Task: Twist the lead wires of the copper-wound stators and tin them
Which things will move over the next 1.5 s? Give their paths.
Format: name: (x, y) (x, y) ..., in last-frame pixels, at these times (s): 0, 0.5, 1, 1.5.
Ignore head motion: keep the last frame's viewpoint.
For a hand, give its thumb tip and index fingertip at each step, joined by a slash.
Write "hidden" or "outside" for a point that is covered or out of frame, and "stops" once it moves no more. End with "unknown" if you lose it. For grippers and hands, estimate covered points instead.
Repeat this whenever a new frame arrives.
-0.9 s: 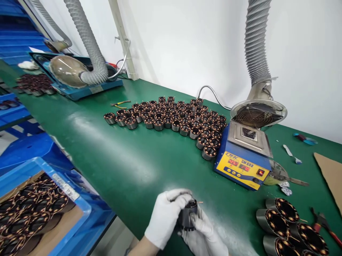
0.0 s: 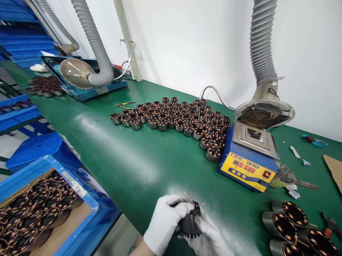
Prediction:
left hand: (192, 202)/(191, 199) (188, 190)/(189, 189) (186, 198)/(184, 196) (191, 199)/(188, 196)
right hand: (196, 220)/(185, 203) (176, 223)/(185, 206) stops

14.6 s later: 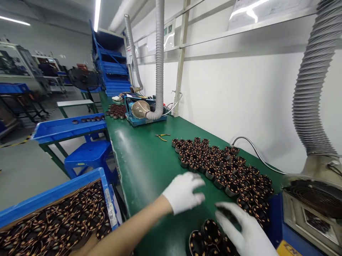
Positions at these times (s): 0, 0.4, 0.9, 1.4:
bunch of copper-wound stators: (189, 155) (189, 154) (188, 152) (182, 161)
left hand: (203, 197)/(204, 183) (190, 154)/(186, 145) (190, 152)/(186, 146) (181, 158)/(178, 155)
right hand: (215, 207)/(213, 199) (196, 156)/(196, 150) (195, 159)/(190, 154) (190, 168)/(185, 161)

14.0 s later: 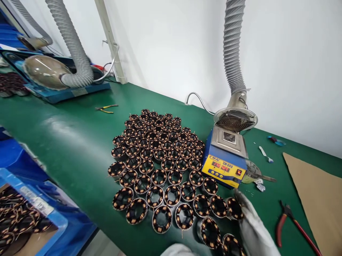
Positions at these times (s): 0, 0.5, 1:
copper-wound stator: (184, 215) (184, 216) (175, 213)
right hand: (243, 206)/(237, 190) (226, 216)/(221, 203) (182, 206)/(170, 202)

